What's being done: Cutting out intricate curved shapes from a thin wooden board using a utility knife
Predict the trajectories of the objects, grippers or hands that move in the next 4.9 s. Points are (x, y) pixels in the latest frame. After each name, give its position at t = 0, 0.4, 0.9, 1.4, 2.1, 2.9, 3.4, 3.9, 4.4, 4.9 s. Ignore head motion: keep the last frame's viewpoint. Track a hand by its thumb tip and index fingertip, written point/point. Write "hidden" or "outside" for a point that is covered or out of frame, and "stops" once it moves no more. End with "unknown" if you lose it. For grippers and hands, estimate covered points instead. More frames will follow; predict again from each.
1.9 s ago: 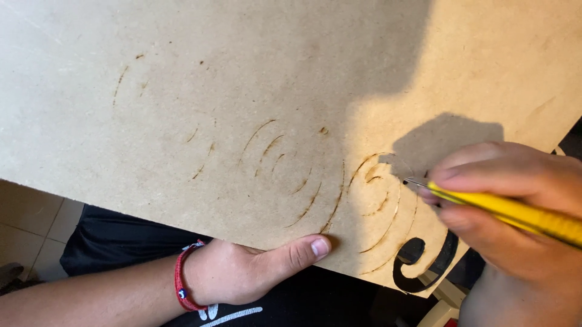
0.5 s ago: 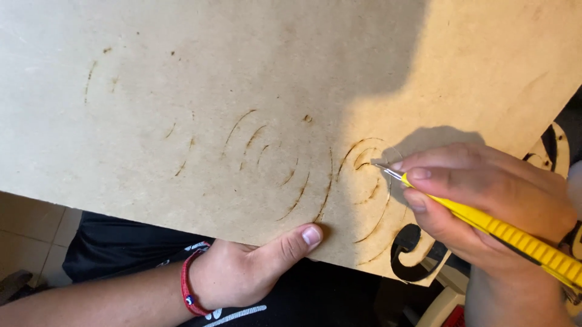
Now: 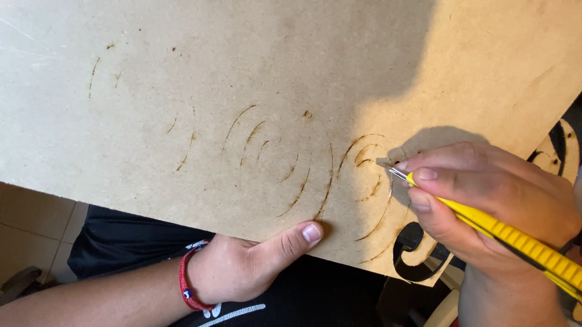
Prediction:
yellow utility knife: (500, 233) (490, 247) (471, 255) (469, 261) (457, 259) (461, 259) (509, 244) (495, 232) (422, 271) (402, 265)
thin wooden board with curved cuts: (277, 102) (275, 103) (271, 104) (273, 100) (275, 100) (276, 101) (276, 101) (276, 100) (270, 99) (262, 102)
left hand: (312, 232)/(329, 206) (312, 232)/(330, 208) (307, 233)/(322, 207) (309, 230)/(322, 199) (309, 229)/(320, 194) (310, 230)/(319, 192) (310, 233)/(324, 203) (309, 231)/(325, 191) (307, 234)/(324, 191) (304, 237)/(322, 208)
right hand: (415, 182)/(414, 175) (403, 194)/(409, 171) (407, 209)/(416, 178) (409, 190)/(413, 184) (403, 193)/(412, 191) (411, 192)/(416, 192) (464, 217)/(460, 191) (433, 217)/(434, 183) (358, 204)/(372, 187) (351, 208)/(363, 193)

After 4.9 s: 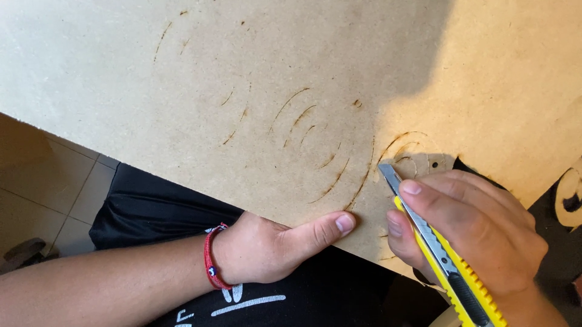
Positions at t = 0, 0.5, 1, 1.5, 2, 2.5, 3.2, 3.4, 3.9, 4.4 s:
yellow utility knife: (444, 262) (442, 264) (440, 262) (450, 263) (447, 268) (450, 267) (466, 263) (483, 257) (488, 259) (497, 260)
right hand: (392, 202)/(409, 188) (394, 210)/(410, 196) (395, 216)/(408, 202) (395, 211)/(409, 191) (398, 216)/(409, 200) (400, 217)/(407, 204) (399, 216)/(407, 201) (406, 220)/(398, 194) (407, 215)/(408, 197) (410, 217)/(409, 197)

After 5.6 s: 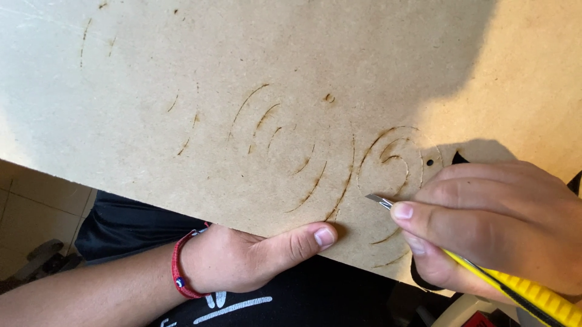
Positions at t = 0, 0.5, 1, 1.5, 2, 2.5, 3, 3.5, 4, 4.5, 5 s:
yellow utility knife: (496, 275) (497, 275) (508, 276) (512, 275) (520, 267) (521, 255) (545, 237) (555, 231) (520, 244) (519, 256) (522, 256)
left hand: (324, 240)/(346, 208) (323, 242)/(347, 211) (325, 242)/(345, 212) (324, 243)/(344, 210) (326, 243)/(347, 211) (329, 242)/(350, 206) (328, 243)/(346, 217) (326, 234)/(344, 197) (332, 230)/(349, 198) (332, 232)/(352, 200) (332, 230)/(351, 187)
right hand: (402, 234)/(395, 213) (407, 229)/(395, 210) (414, 239)/(404, 215) (422, 230)/(403, 222) (432, 246)/(403, 229) (440, 231)/(404, 227) (548, 244)/(481, 225) (474, 232)/(445, 192) (418, 226)/(413, 203) (414, 219)/(407, 211) (424, 220)/(415, 211)

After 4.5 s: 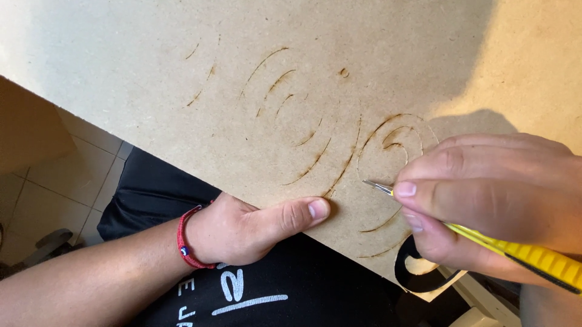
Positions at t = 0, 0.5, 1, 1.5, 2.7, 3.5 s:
yellow utility knife: (498, 246) (501, 246) (503, 242) (501, 242) (521, 214) (497, 252)
left hand: (322, 210)/(346, 184) (322, 208)/(346, 172) (320, 209)/(344, 175) (321, 206)/(345, 170) (321, 210)/(337, 189) (325, 207)/(344, 190)
right hand: (403, 207)/(397, 194) (412, 209)/(405, 195) (421, 210)/(407, 193) (411, 211)/(403, 193) (460, 218)/(449, 180) (444, 244)/(425, 221)

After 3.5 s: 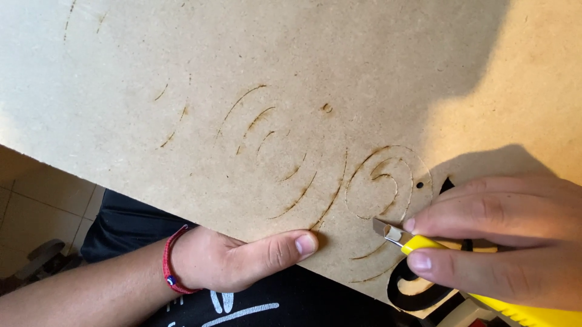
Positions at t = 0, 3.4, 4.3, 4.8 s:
yellow utility knife: (486, 292) (535, 246) (445, 305) (506, 267)
thin wooden board with curved cuts: (300, 93) (299, 94) (304, 62) (295, 68)
left hand: (309, 246)/(331, 221) (307, 250)/(325, 232) (311, 252)/(340, 234) (305, 246)/(333, 218)
right hand: (433, 277)/(413, 257) (525, 248)/(498, 237) (400, 248)/(386, 246) (446, 223)/(447, 200)

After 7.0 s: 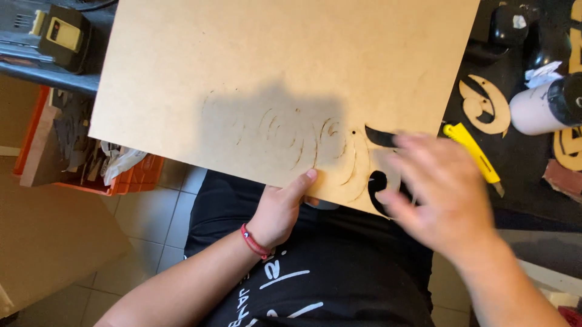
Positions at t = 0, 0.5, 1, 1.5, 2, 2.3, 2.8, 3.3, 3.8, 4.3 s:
thin wooden board with curved cuts: (282, 73) (276, 83) (273, 90) (273, 90) (269, 89) (268, 91) (255, 90) (261, 87) (262, 92) (261, 95)
left hand: (314, 172)/(318, 167) (311, 174)/(319, 173) (315, 176)/(325, 170) (316, 177)/(324, 166) (314, 176)/(323, 165) (317, 176)/(321, 155) (318, 181)/(329, 164) (316, 178)/(327, 171) (314, 184)/(324, 181) (317, 171)/(329, 170)
right hand: (377, 189)/(384, 155) (344, 209)/(332, 149) (346, 203)/(319, 166) (347, 201)/(332, 158) (328, 211)/(329, 147) (343, 209)/(330, 150) (334, 213)/(336, 150) (339, 203)/(336, 139) (340, 163)/(341, 118) (316, 125)/(318, 76)

